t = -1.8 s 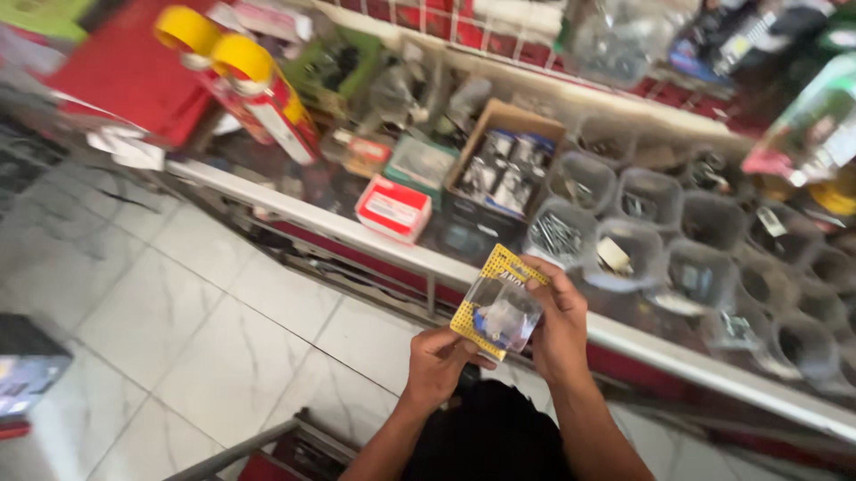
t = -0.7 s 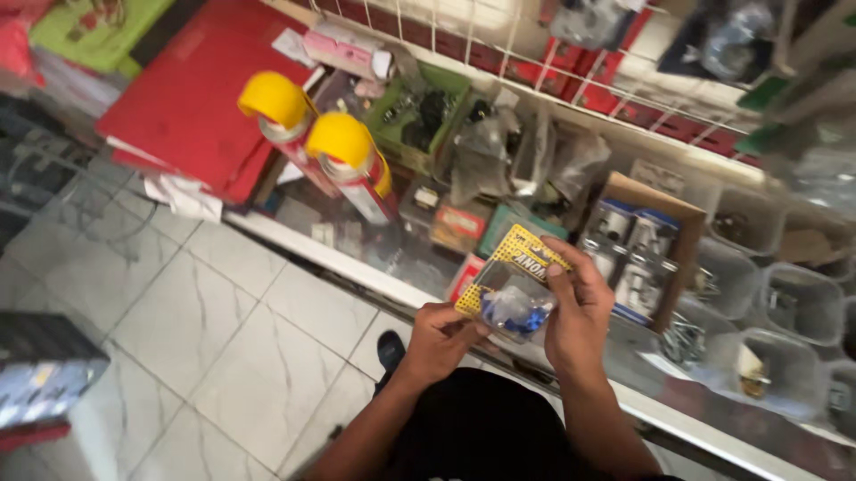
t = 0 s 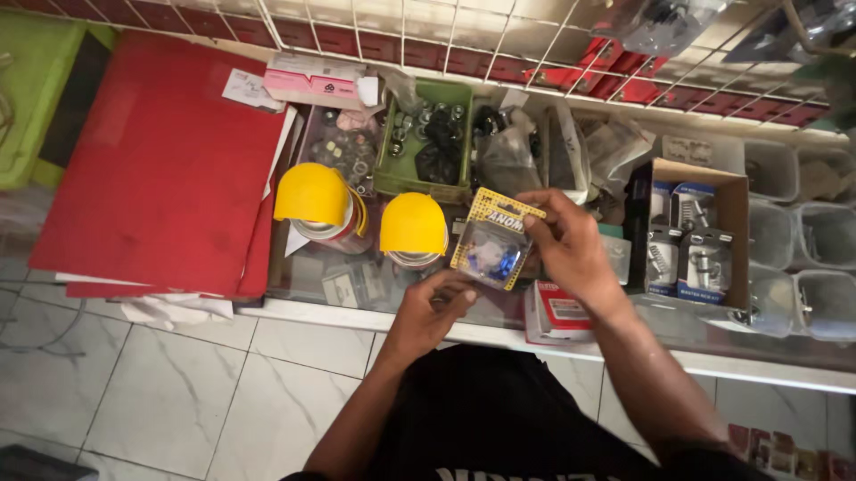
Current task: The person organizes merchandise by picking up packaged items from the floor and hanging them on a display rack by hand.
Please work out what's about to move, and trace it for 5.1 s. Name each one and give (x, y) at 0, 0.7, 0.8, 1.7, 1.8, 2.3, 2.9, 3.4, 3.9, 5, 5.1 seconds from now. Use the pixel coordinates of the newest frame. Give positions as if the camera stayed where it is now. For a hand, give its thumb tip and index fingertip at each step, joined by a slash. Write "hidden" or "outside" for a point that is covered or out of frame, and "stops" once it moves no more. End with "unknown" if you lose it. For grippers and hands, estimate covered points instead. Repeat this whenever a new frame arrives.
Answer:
yellow blister pack with blue part: (495, 240) (503, 233) (503, 226) (518, 217) (521, 220) (531, 207) (531, 207) hidden hidden hidden hidden
left hand: (472, 297)/(473, 285) (485, 273)/(483, 263) (485, 267)/(484, 255) (513, 258)/(506, 261) (517, 262)/(501, 268) (519, 276)/(484, 267) (681, 392)/(654, 388) outside outside outside outside
right hand: (526, 217)/(521, 200) (541, 215)/(539, 191) (548, 212)/(541, 182) (554, 238)/(569, 191) (560, 249)/(577, 201) (570, 339)/(582, 291) (740, 414)/(767, 386) outside outside outside outside

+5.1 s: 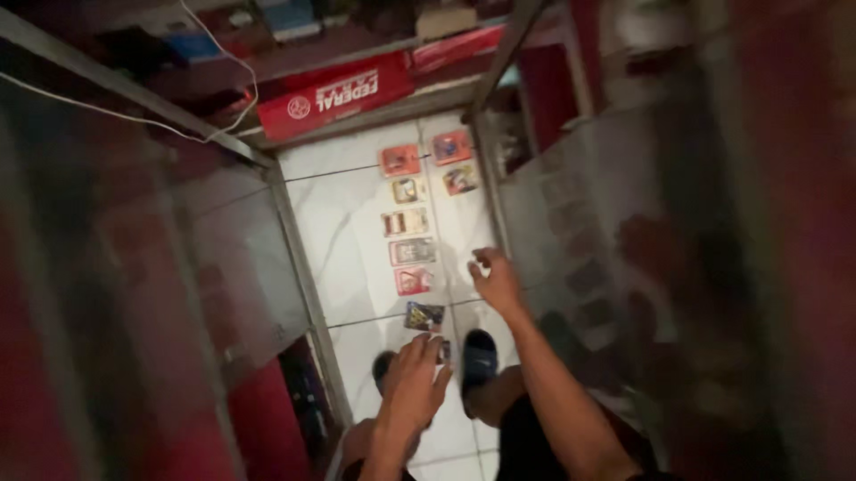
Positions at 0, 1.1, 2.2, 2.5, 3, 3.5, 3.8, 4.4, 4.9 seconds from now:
yellow blister pack with red part: (460, 179) (487, 185) (353, 353) outside outside outside outside outside outside
left hand: (451, 369)/(441, 335) (458, 268)/(449, 252) (377, 350)/(364, 306) outside/(298, 411) outside outside outside outside outside
right hand: (472, 265)/(477, 252) (482, 200)/(502, 190) (378, 393)/(386, 330) (331, 437)/(334, 409) outside outside outside outside outside

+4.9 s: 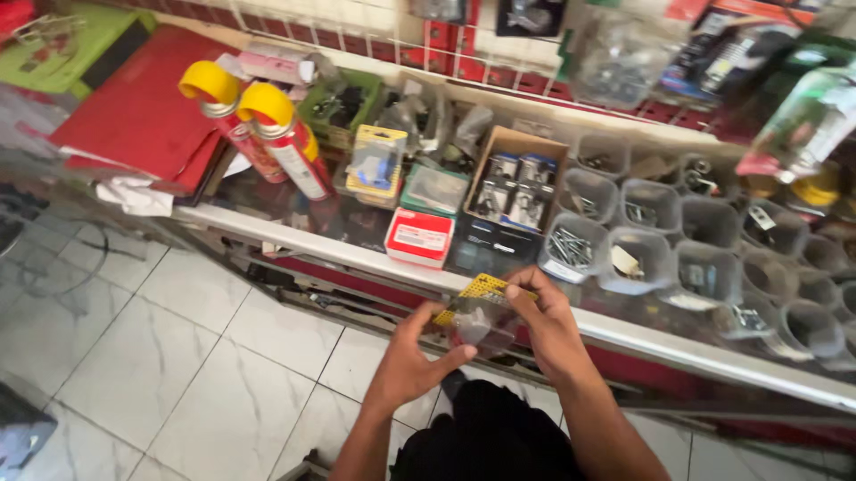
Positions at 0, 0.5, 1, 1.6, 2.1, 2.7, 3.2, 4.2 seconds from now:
yellow blister pack with red part: (481, 314) (404, 228) (398, 165) (313, 9) outside outside outside outside
left hand: (472, 350)/(456, 314) (408, 244)/(387, 213) (384, 163)/(367, 123) outside outside outside outside outside
right hand: (511, 288)/(507, 291) (415, 195)/(414, 195) (404, 132)/(405, 127) outside outside outside outside outside

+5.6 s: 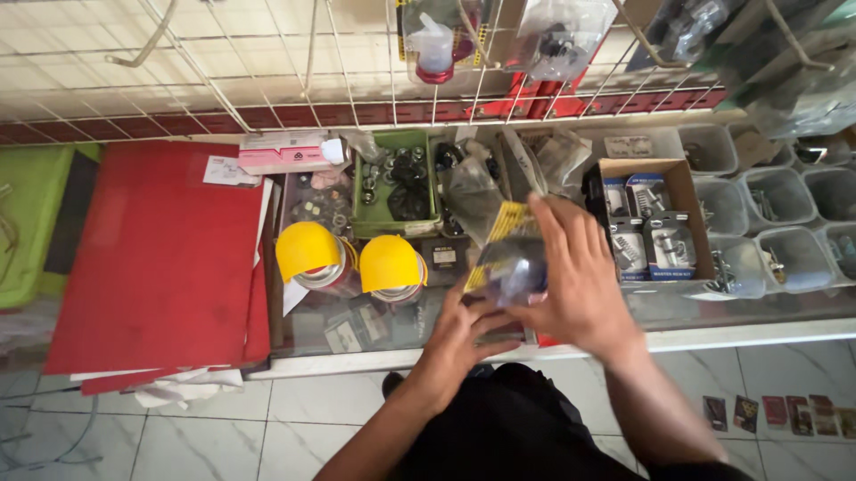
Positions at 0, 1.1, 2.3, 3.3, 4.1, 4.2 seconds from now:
yellow blister pack with blue part: (508, 259) (535, 276) (561, 273) (584, 276) (569, 262) (559, 261)
left hand: (460, 309)/(476, 276) (464, 297)/(504, 267) (514, 276)/(513, 271) (534, 274)/(527, 275) (509, 261)/(520, 251) (503, 260)/(520, 248)
right hand: (502, 307)/(526, 200) (593, 249)/(593, 238) (629, 255)/(637, 246) (641, 260)/(645, 253) (628, 258)/(639, 241) (626, 252)/(637, 232)

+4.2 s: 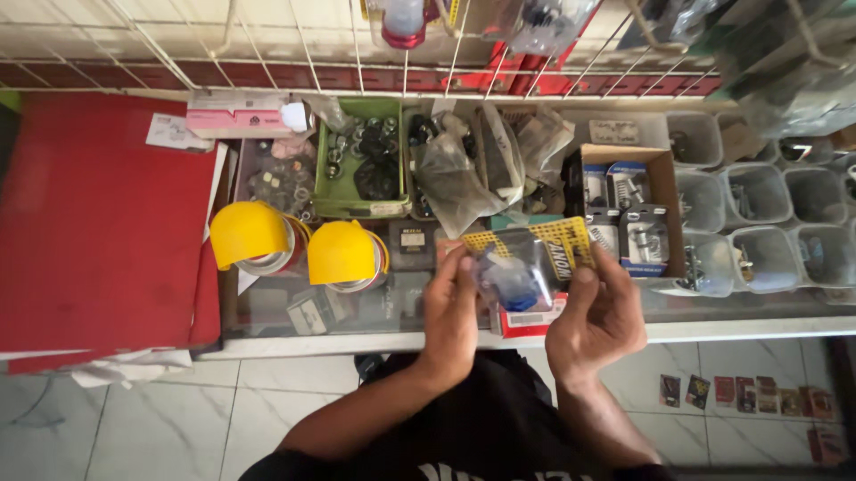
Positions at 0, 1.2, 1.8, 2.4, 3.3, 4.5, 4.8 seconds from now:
yellow blister pack with blue part: (527, 267) (412, 98) outside outside hidden hidden hidden
left hand: (469, 262)/(489, 249) (323, 183)/(343, 118) (403, 172)/(332, 53) (430, 213)/(378, 105) (669, 475)/(688, 434) outside outside
right hand: (594, 269)/(608, 249) outside outside outside (664, 441)/(675, 420) outside outside

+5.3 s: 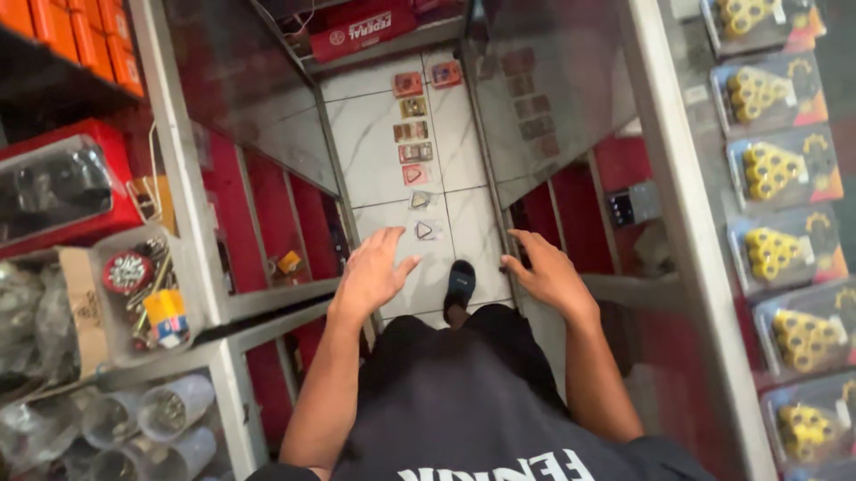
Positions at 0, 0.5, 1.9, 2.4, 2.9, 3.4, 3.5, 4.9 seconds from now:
orange blister pack with blue part: (445, 73) (445, 73) (445, 73) (445, 73) (456, 138) (451, 143) (451, 144) (445, 123)
left hand: (416, 258)/(399, 229) (403, 203)/(390, 180) (451, 82)/(448, 73) (452, 104)/(446, 98) (442, 130)/(445, 118) (448, 112)/(449, 94) (453, 112)/(454, 95) (445, 107)/(444, 83)
right hand: (507, 260)/(516, 233) (487, 181)/(496, 158) (456, 93)/(455, 94) (456, 113)/(464, 118) (453, 125)/(465, 140) (453, 132)/(454, 135) (461, 130)/(453, 133) (466, 102)/(465, 103)

